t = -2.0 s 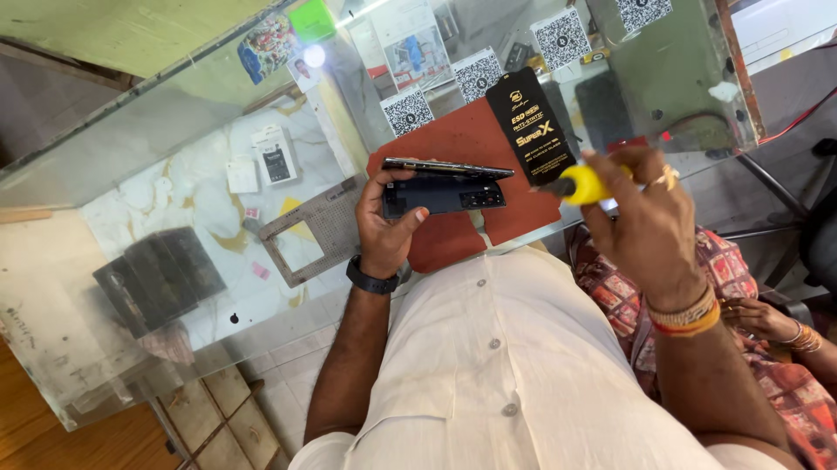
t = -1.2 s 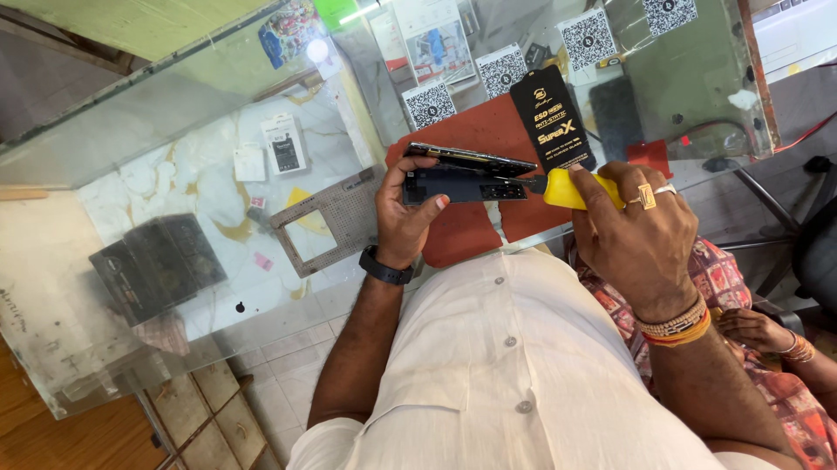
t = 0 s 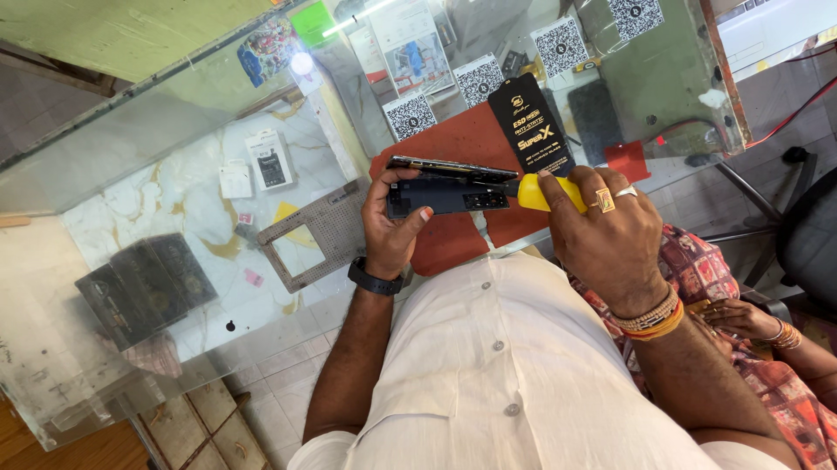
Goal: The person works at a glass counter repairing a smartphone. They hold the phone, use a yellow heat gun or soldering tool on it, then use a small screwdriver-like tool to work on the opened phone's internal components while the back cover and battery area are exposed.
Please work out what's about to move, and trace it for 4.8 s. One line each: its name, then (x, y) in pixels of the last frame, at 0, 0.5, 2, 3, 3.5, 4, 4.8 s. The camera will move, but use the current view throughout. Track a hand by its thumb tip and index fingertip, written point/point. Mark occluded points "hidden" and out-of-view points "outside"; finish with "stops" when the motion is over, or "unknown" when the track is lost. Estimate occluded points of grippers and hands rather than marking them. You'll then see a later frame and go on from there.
opened smartphone body: (452, 168) (449, 170) (458, 162) (453, 154) (457, 155) (439, 149) (447, 132)
dark phone back cover: (447, 197) (444, 199) (449, 189) (449, 184) (451, 184) (433, 175) (435, 161)
yellow squeeze bottle with needle nozzle: (556, 195) (571, 202) (545, 192) (527, 186) (547, 193) (629, 76) (659, 39)
left hand: (430, 209)/(412, 174) (426, 211)/(410, 174) (436, 202)/(418, 167) (435, 194)/(417, 160) (434, 193)/(416, 160) (413, 177)/(398, 149) (416, 163)/(399, 129)
right hand: (559, 203)/(543, 173) (571, 213)/(560, 181) (553, 199)/(537, 169) (536, 191)/(518, 162) (549, 199)/(542, 168) (597, 84)/(645, 52) (491, 159)/(492, 117)

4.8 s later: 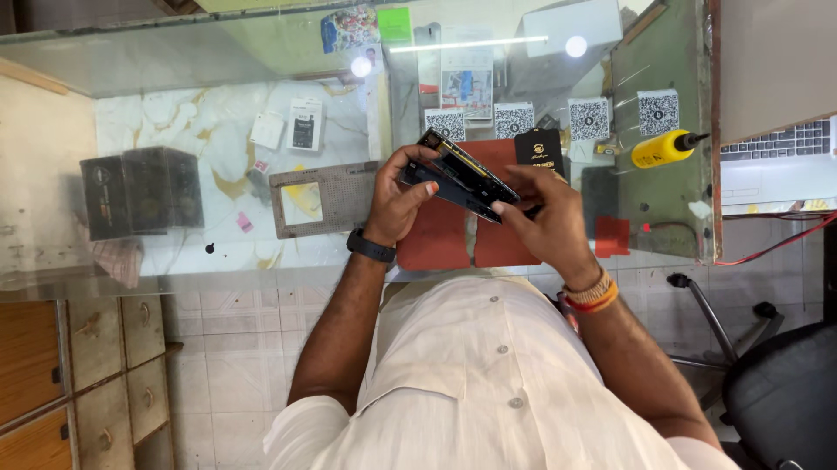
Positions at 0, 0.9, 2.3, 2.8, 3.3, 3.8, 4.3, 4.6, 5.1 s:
opened smartphone body: (471, 170) (443, 181) (455, 178) (455, 177) (459, 178) (465, 177) (493, 175) (513, 171) (505, 169)
dark phone back cover: (451, 191) (419, 175) (419, 174) (420, 176) (421, 176) (421, 180) (421, 183) (432, 178) (431, 188)
left hand: (435, 185)/(431, 152) (432, 216)/(438, 209) (432, 215)/(435, 212) (433, 215)/(435, 210) (431, 216)/(438, 211) (430, 216)/(440, 210) (438, 216)/(452, 206) (452, 212)/(462, 202) (453, 219)/(464, 212)
right hand: (500, 207)/(513, 171) (437, 220)/(448, 217) (445, 212)/(461, 223) (448, 214)/(464, 224) (454, 216)/(466, 225) (462, 217)/(474, 223) (493, 213)/(488, 206) (508, 209)/(507, 198) (501, 210)/(511, 202)

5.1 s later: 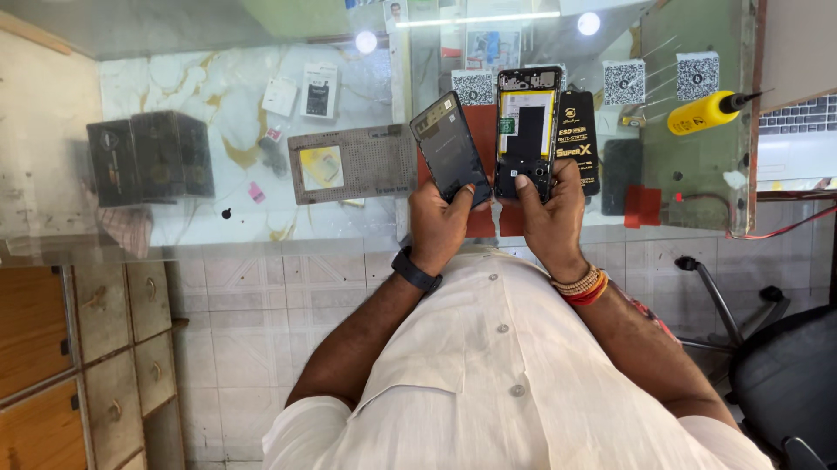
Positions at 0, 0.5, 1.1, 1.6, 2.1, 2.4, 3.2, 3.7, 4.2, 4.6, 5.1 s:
opened smartphone body: (527, 133) (541, 139) (516, 186) (480, 162) (472, 171) stops
dark phone back cover: (450, 151) (380, 143) (234, 147) (313, 147) (340, 135) stops
left hand: (471, 185)/(482, 178) (398, 168)/(377, 141) (253, 178)/(214, 143) (308, 177)/(291, 143) (340, 156)/(320, 118) (393, 199)/(385, 180) (425, 208)/(419, 210) (420, 199)/(411, 206) (424, 202)/(411, 209) (425, 203)/(411, 210) (445, 225)/(434, 226)
right hand: (522, 176)/(532, 168) (558, 172)/(556, 161) (551, 146)/(546, 167) (500, 138)/(514, 122) (453, 258)/(469, 273) (458, 275)/(465, 281) (524, 365)/(527, 356) (520, 372)/(525, 362) (555, 355)/(564, 364) (652, 363)/(646, 393) (702, 331)/(727, 323)

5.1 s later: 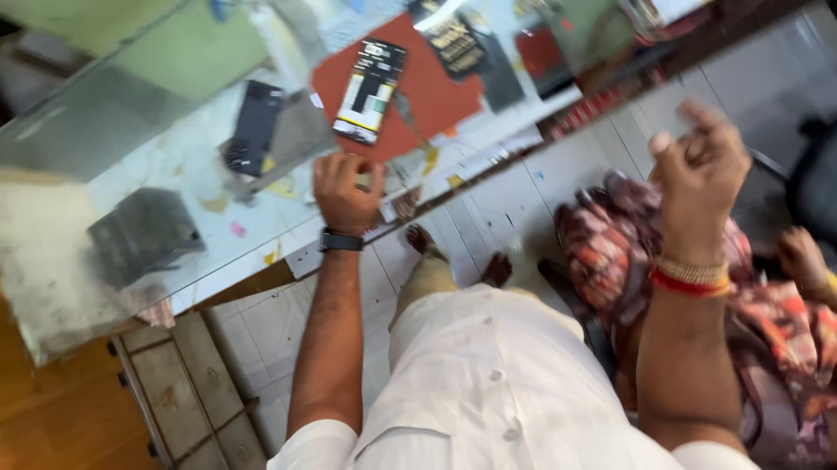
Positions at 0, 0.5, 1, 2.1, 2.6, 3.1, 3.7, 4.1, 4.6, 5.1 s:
opened smartphone body: (369, 91) (370, 87) (373, 87) (373, 84) (372, 85) (373, 81) (394, 94) (419, 73) (414, 65) (414, 65)
black Super X screen protector pack: (447, 35) (447, 35) (447, 35) (447, 35) (447, 35) (443, 34) outside stops
left hand: (377, 162)/(365, 166) (386, 133)/(340, 90) (391, 125)/(349, 70) (391, 123)/(347, 74) (393, 126)/(349, 81) (391, 125)/(347, 72) (390, 104)/(385, 96) (422, 87)/(408, 81) (358, 103)/(345, 91) (327, 133)/(315, 123)
right hand: (658, 130)/(679, 109) (462, 107)/(483, 76) (461, 71)/(493, 15) outside outside (446, 69)/(466, 2) (458, 23)/outside (428, 68)/(448, 20) (533, 106)/(551, 115) (563, 76)/(574, 50)

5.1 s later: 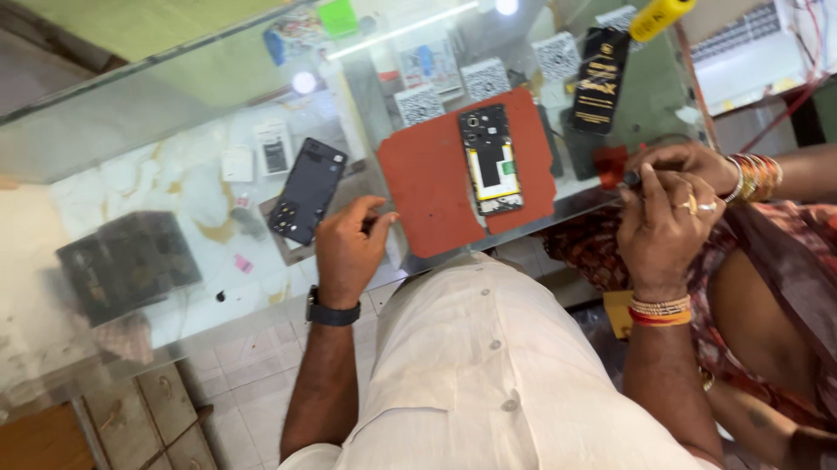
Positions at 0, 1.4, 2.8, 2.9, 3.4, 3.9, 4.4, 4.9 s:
opened smartphone body: (490, 159) (490, 159) (490, 159) (490, 159) (484, 151) (455, 163) stops
small dark screwdriver: (632, 180) (559, 158) (557, 151) (545, 167) (508, 168) (473, 170) (476, 169) (508, 147)
left hand: (393, 215)/(381, 203) (410, 243)/(414, 221) (438, 247)/(422, 236) (434, 241)/(415, 228) (417, 229)/(398, 219) stops
right hand: (628, 193)/(645, 175) (534, 153)/(555, 149) (532, 150)/(557, 141) (502, 173)/(540, 141) (469, 189)/(520, 117) (460, 205)/(484, 122) (457, 203)/(477, 127) (496, 150)/(498, 140)

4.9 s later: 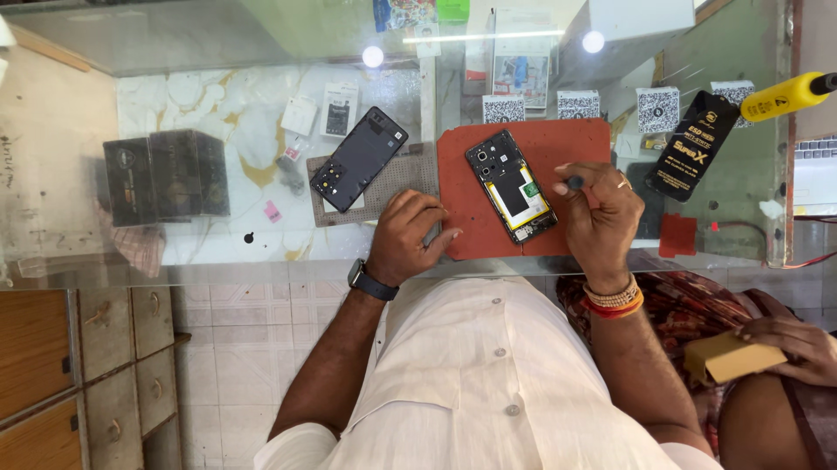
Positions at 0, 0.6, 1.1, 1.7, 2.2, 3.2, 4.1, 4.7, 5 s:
dark phone back cover: (358, 159) (358, 159) (358, 159) (358, 159) (358, 159) (358, 159) (360, 153) (367, 161) (366, 182)
small dark screwdriver: (574, 183) (530, 156) (511, 161) (494, 171) (481, 155) (483, 176) (492, 175) stops
left hand: (457, 232)/(444, 217) (405, 235)/(380, 251) (401, 235)/(375, 257) (401, 234)/(377, 257) (403, 232)/(382, 251) (402, 231)/(383, 246) (381, 193)/(356, 160) (381, 188)/(350, 130) (382, 209)/(351, 146)
right hand: (560, 182)/(568, 173) (524, 156)/(542, 124) (503, 163)/(520, 129) (482, 181)/(496, 157) (497, 167)/(482, 148) (479, 178)/(479, 159) (482, 177)/(487, 158) (487, 176)/(489, 160) (493, 171)/(483, 152)

